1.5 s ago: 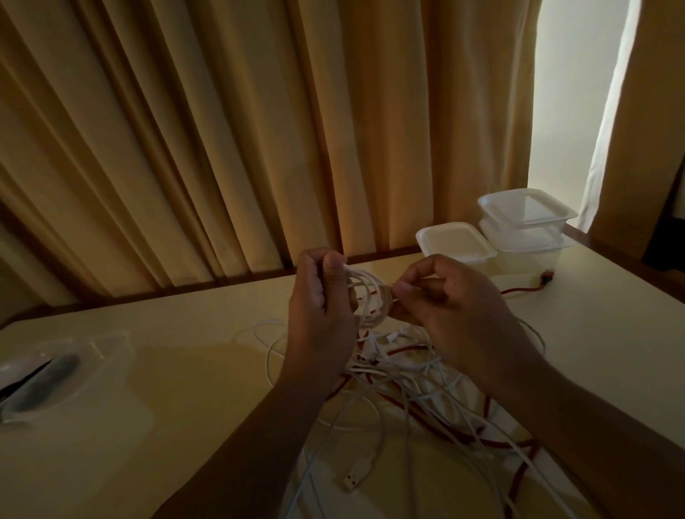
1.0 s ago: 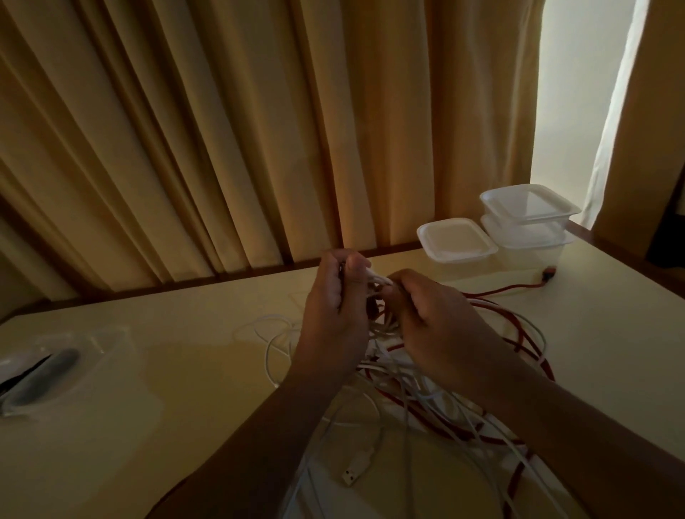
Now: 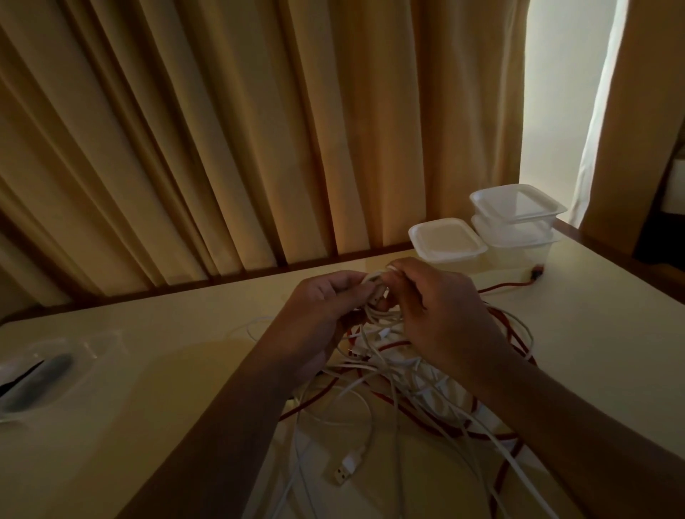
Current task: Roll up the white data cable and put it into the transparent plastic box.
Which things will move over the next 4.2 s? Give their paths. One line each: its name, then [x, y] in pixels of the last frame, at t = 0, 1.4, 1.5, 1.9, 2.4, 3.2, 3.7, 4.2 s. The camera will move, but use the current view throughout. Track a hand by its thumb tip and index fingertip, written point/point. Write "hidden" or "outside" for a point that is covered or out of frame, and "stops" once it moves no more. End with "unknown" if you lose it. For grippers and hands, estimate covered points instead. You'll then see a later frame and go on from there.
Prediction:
white data cable: [381, 300] [395, 293] [393, 298] [393, 300] [393, 298] [397, 288] stops
left hand: [372, 286]/[387, 286] [373, 293]/[377, 267] [377, 294]/[376, 269] [367, 288]/[377, 274] [372, 283]/[373, 261] [374, 283]/[374, 274] [351, 280]/[359, 274] [397, 278]/[410, 277]
right hand: [385, 275]/[380, 275] [386, 276]/[380, 256] [390, 275]/[382, 261] [388, 272]/[394, 264] [392, 263]/[404, 259] [405, 255]/[402, 252] [398, 264]/[403, 256] [402, 272]/[397, 262]

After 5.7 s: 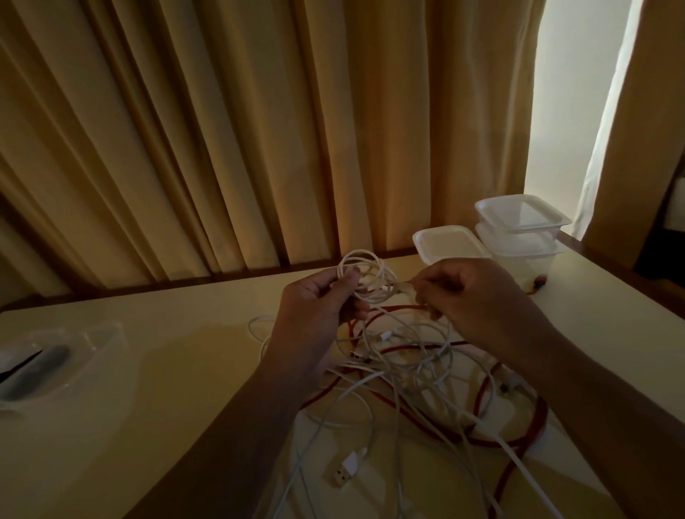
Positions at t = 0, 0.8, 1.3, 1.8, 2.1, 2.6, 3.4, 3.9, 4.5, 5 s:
white data cable: [366, 277] [384, 283] [377, 271] [375, 272] [380, 277] [378, 279] [367, 274] [379, 285] [374, 276] [105, 294]
left hand: [355, 275]/[369, 276] [380, 291]/[389, 293] [375, 283]/[384, 279] [374, 283]/[387, 288] [378, 282]/[389, 282] [375, 286]/[384, 281] [360, 282]/[370, 276] [367, 286]/[384, 286] [363, 273]/[368, 273] [106, 290]/[117, 299]
right hand: [416, 281]/[409, 283] [400, 291]/[400, 292] [404, 279]/[405, 271] [391, 285]/[398, 260] [400, 286]/[397, 271] [402, 295]/[387, 288] [409, 288]/[406, 283] [398, 300]/[389, 286] [394, 283]/[384, 262] [148, 290]/[145, 270]

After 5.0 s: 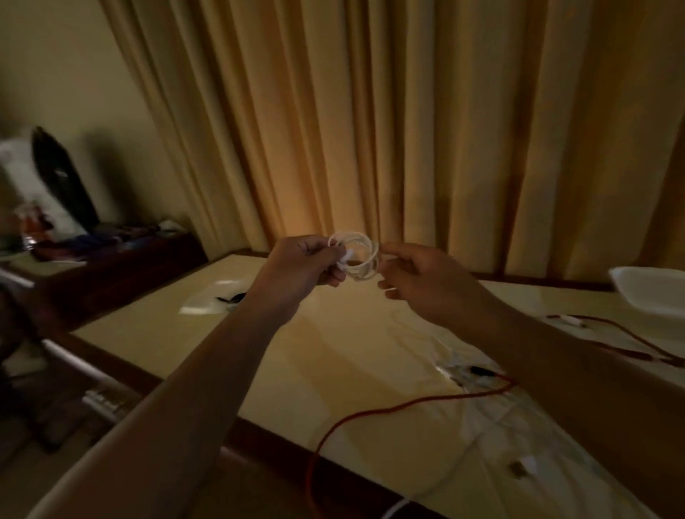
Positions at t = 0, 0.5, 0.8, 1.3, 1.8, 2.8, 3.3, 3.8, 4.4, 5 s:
white data cable: [354, 255] [271, 279] [289, 299] stops
white data cable: [460, 369] hidden hidden hidden hidden [485, 310] [488, 211] [541, 147] [537, 153] [595, 117]
tangle of white cables: [535, 439] [535, 439] [535, 439] [535, 439] [535, 439] [535, 439] [535, 439] [556, 324] [594, 326] [632, 234]
left hand: [344, 252]/[345, 261] [262, 272]/[262, 282] [289, 289]/[290, 287] [292, 279]/[292, 283] [274, 275]/[284, 276] [452, 289]/[456, 293] [410, 197]/[423, 202] [528, 157]/[527, 185] [523, 137]/[536, 173] [603, 150]/[595, 183]
right hand: [379, 259]/[373, 244] [301, 290]/[298, 278] [299, 316]/[296, 300] [305, 307]/[302, 291] [308, 297]/[306, 277] [498, 300]/[496, 299] [497, 246]/[504, 273] [544, 134]/[536, 147] [539, 246]/[536, 251] [607, 68]/[589, 106]

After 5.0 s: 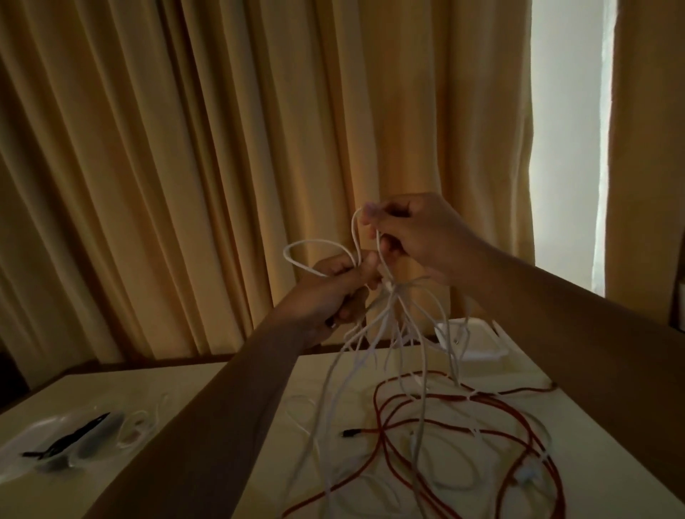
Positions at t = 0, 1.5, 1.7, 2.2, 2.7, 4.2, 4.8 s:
white data cable: [348, 251] [356, 270] [346, 257] [283, 218] [315, 262] [310, 281] [353, 347]
tangle of white cables: [398, 326] [405, 342] [395, 326] [408, 391] [422, 454] [422, 454] [466, 413]
left hand: [378, 259]/[381, 282] [396, 288]/[397, 292] [383, 273]/[389, 265] [297, 205]/[307, 213] [330, 248]/[338, 258] [308, 268]/[317, 275] [327, 351]/[325, 360]
right hand: [364, 207]/[364, 227] [376, 259]/[377, 253] [384, 246]/[382, 242] [400, 346]/[397, 355] [377, 299]/[385, 240] [322, 333]/[331, 341] [460, 276]/[446, 299]

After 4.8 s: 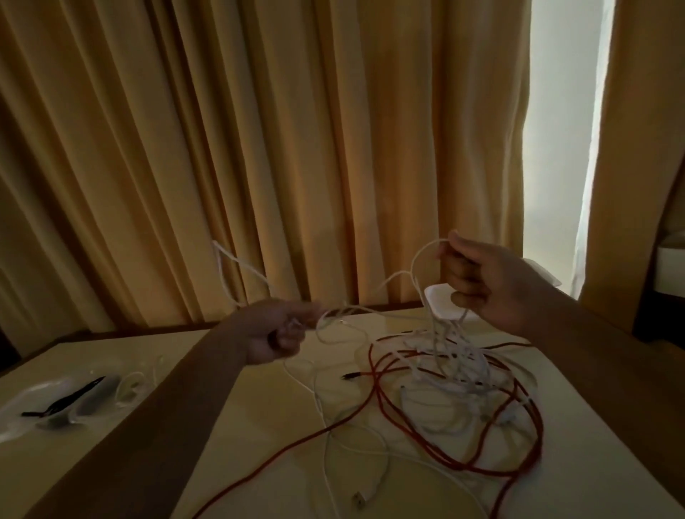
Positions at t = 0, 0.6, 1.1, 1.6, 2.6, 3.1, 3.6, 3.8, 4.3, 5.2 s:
white data cable: [348, 305] [358, 270] [359, 236] [364, 282] [399, 297] [379, 303] [399, 274] [441, 285] [465, 281] [439, 305]
tangle of white cables: [455, 364] [448, 374] [441, 408] stops
left hand: [323, 310]/[320, 320] [389, 213]/[397, 174] [318, 240]/[332, 242] [364, 295]/[374, 305] [392, 325]/[401, 327] [307, 318]/[313, 327] [356, 261]/[368, 226] [422, 292]/[422, 287] [448, 328]/[464, 346] [426, 323]/[441, 353]
right hand: [454, 234]/[439, 256] [380, 186]/[379, 225] [406, 227]/[407, 255] [393, 253]/[392, 262] [435, 254]/[406, 251] [469, 309]/[455, 295] [434, 292]/[429, 312] [430, 287]/[425, 312] [456, 256]/[432, 270] [461, 264]/[443, 273]

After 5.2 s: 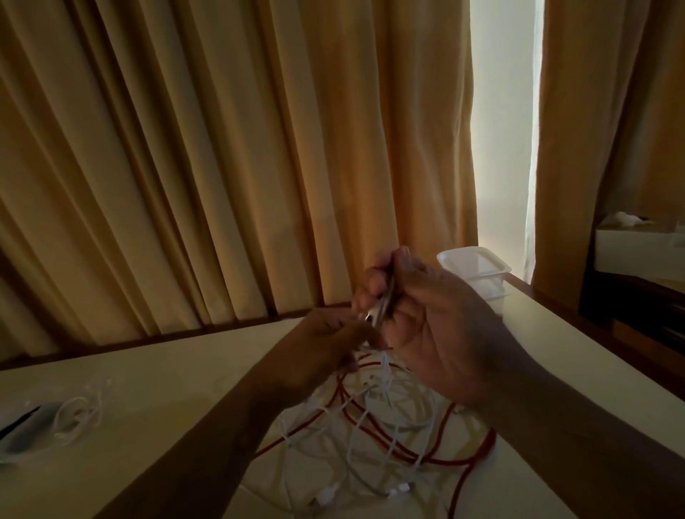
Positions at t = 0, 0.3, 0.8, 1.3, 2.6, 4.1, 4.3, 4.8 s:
white data cable: [382, 300] [421, 256] [377, 279] [401, 276] [391, 299] [419, 282] [401, 312] [449, 249]
left hand: [374, 318]/[389, 348] [406, 370]/[398, 406] [361, 297]/[368, 306] [381, 340]/[383, 329] [338, 285]/[351, 290] [417, 332]/[427, 335] [380, 280]/[387, 289] [424, 327]/[432, 344]
right hand: [398, 258]/[378, 268] [407, 256]/[391, 265] [392, 267]/[381, 288] [382, 300]/[377, 305] [406, 297]/[408, 321] [407, 286]/[399, 310] [408, 291]/[390, 328] [443, 260]/[428, 271]

